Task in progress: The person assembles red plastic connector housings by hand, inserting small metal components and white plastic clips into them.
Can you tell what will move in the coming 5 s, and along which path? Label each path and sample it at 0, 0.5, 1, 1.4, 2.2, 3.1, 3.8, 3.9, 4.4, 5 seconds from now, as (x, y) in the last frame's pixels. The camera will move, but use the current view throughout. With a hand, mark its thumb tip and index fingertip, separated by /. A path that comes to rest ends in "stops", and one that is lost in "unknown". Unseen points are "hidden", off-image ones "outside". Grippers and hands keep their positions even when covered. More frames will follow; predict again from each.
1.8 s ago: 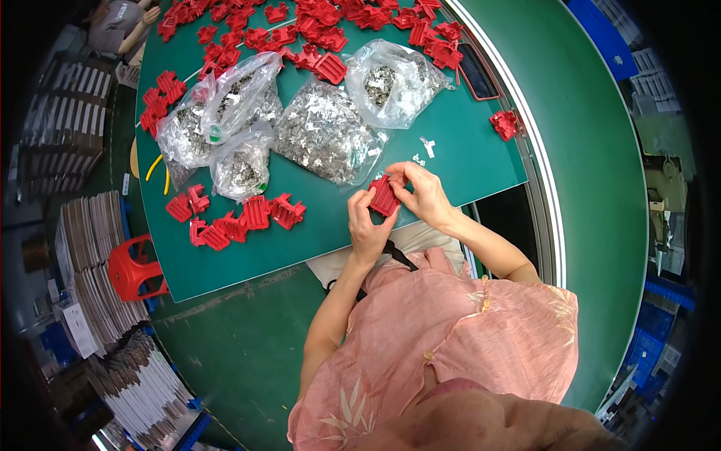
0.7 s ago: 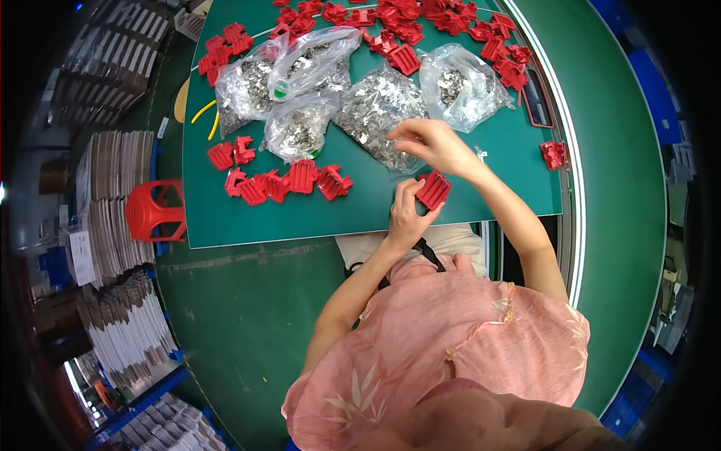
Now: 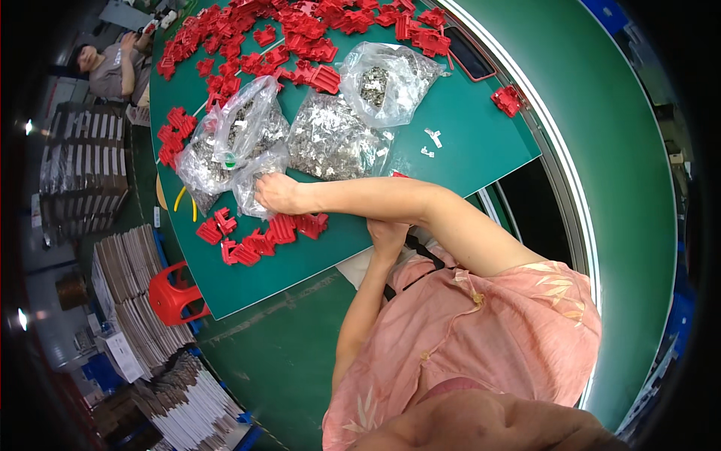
red plastic connector housing: (400, 177) (399, 188) (397, 199) (399, 192) (400, 191) (395, 192) (389, 188) (388, 188) (325, 262) (214, 276)
red plastic connector housing: (312, 224) (312, 224) (312, 224) (312, 224) (312, 224) (312, 224) (312, 224) (312, 224) (312, 224) (270, 236)
red plastic connector housing: (283, 229) (283, 229) (283, 229) (283, 229) (283, 229) (283, 229) (283, 229) (283, 229) (283, 229) (257, 238)
red plastic connector housing: (261, 242) (261, 242) (261, 242) (261, 242) (261, 242) (261, 242) (261, 242) (261, 242) (261, 242) (246, 249)
red plastic connector housing: (246, 254) (246, 254) (246, 254) (246, 254) (246, 254) (246, 254) (246, 254) (246, 254) (246, 254) (235, 264)
pinch of small metal clips: hidden hidden (275, 176) (425, 152) (416, 153) hidden (419, 152) stops
left hand: (413, 209)/(393, 192) (410, 204)/(383, 186) (412, 199)/(386, 186) (412, 199)/(386, 185) (411, 200)/(385, 186) (408, 198)/(381, 187) (404, 202)/(382, 188) (402, 202)/(382, 188) (346, 255)/(314, 258) (227, 267)/(215, 280)
right hand: (264, 202)/(267, 196) (268, 188)/(268, 187) (283, 179)/(283, 176) (429, 160)/(425, 155) (424, 156)/(422, 151) (418, 163)/(413, 156) (393, 203)/(395, 197) (393, 203)/(395, 198) (358, 219)/(329, 190) (291, 247)/(265, 230)

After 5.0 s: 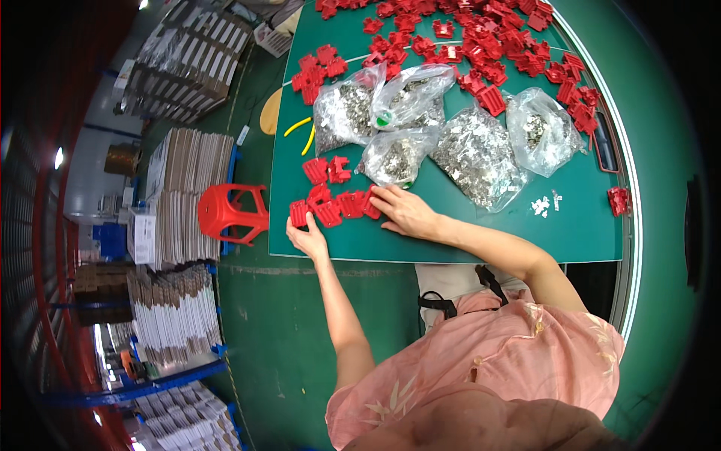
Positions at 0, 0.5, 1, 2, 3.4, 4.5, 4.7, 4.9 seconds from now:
red plastic connector housing: (491, 100) (491, 100) (482, 95) (491, 238) (498, 228) (508, 235) stops
red plastic connector housing: (374, 206) (352, 196) (377, 201) stops
red plastic connector housing: (363, 202) (337, 192) (352, 187) stops
red plastic connector housing: (348, 205) (323, 195) (333, 192) stops
left hand: (308, 212)/(288, 218) (300, 211)/(281, 211) (289, 220)/(275, 221) (497, 251)/(491, 211) (510, 237)/(489, 209) (504, 247)/(508, 219) (510, 250)/(505, 222) (510, 250)/(505, 223)
right hand: (386, 226)/(373, 199) (356, 211)/(350, 189) (481, 92)/(471, 82) (523, 220)/(523, 199) (535, 237)/(534, 230) (534, 232)/(536, 220) (530, 229)/(533, 213) (525, 227)/(528, 210)

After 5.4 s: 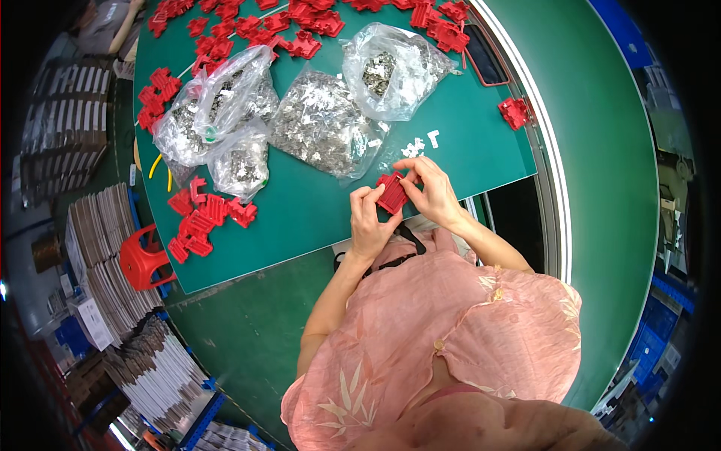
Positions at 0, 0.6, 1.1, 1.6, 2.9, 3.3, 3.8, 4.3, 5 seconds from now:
L-shaped metal strip: (434, 138) (434, 138) (434, 138) (434, 138) (434, 138) (434, 138) hidden hidden (419, 141)
right hand: (406, 182)/(399, 164) (402, 184)/(397, 174) (366, 150)/(365, 143) (402, 181)/(400, 165) (406, 182)/(410, 178) (412, 189)/(411, 182) (421, 142)/(419, 137) (419, 142)/(420, 136) (423, 136)/(416, 132)

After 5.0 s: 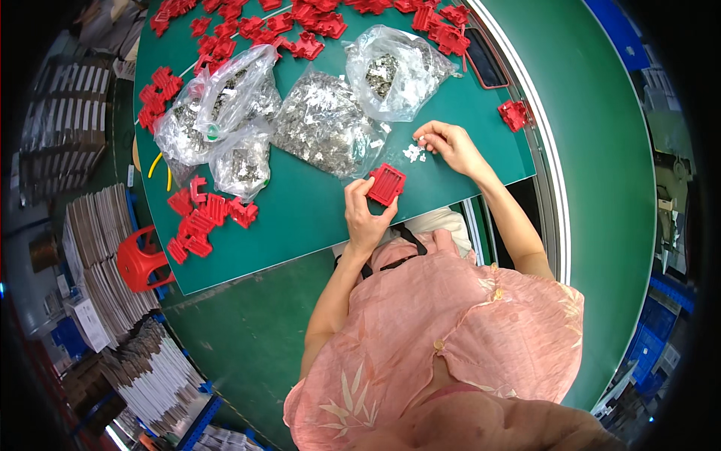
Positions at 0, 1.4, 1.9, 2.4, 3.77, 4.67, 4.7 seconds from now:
red plastic connector housing: (386, 185) (378, 180) (253, 255) (222, 241) stops
red plastic connector housing: (308, 46) (308, 46) (306, 49) (319, 44) (380, 186) (385, 187) (386, 187)
left hand: (394, 197)/(372, 178) (381, 197)/(364, 183) (265, 256)/(240, 257) (236, 246)/(210, 250) (388, 200)/(364, 174) (396, 201)/(372, 179) (397, 201)/(373, 180)
right hand: (425, 138)/(417, 134) (388, 212)/(365, 193) (313, 47)/(308, 36) (330, 37)/(321, 44) (434, 138)/(436, 131) (424, 175)/(418, 166) (420, 176)/(413, 166)

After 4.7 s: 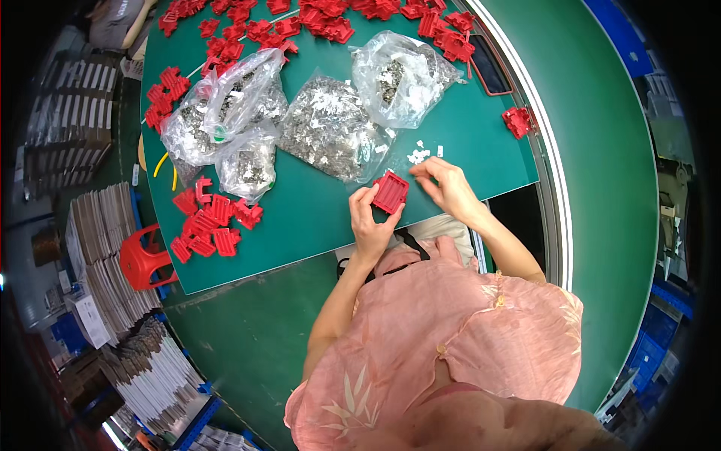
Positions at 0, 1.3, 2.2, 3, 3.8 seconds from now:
right hand: (423, 182)/(418, 171) (366, 167)/(369, 161) (414, 168)/(414, 161) (414, 185)/(409, 178) (410, 193)/(408, 168)

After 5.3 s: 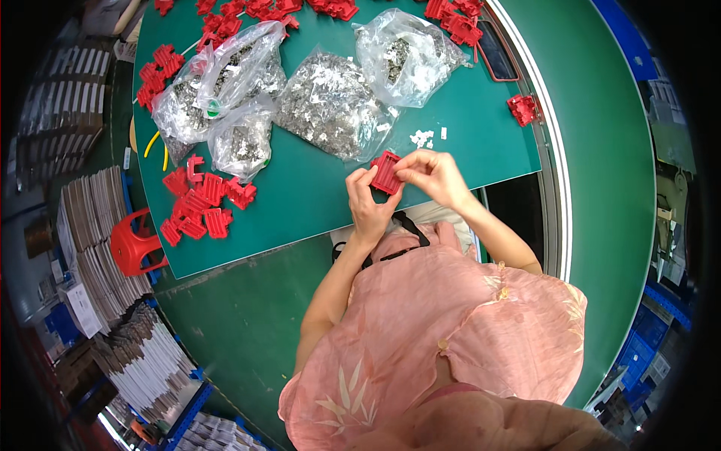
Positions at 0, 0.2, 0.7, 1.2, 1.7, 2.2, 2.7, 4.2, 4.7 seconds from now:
red plastic connector housing: (388, 173) (385, 172) (387, 168) (346, 184) (259, 206) stops
red plastic connector housing: (344, 9) (344, 9) (344, 9) (344, 9) (335, 8) (329, 18) (387, 136) (388, 175) (389, 171)
left hand: (399, 187)/(375, 167) (397, 187)/(376, 167) (394, 186)/(376, 168) (355, 193)/(328, 180) (273, 207)/(239, 212) (279, 207)/(250, 207) (390, 167)/(347, 120) (392, 191)/(373, 167) (395, 186)/(373, 163)
right hand: (401, 171)/(398, 167) (389, 182)/(386, 175) (385, 187)/(382, 176) (404, 131)/(394, 115) (334, 26)/(343, 3) (340, 3)/(328, 27) (393, 107)/(377, 141) (420, 131)/(421, 125) (426, 137)/(430, 135)

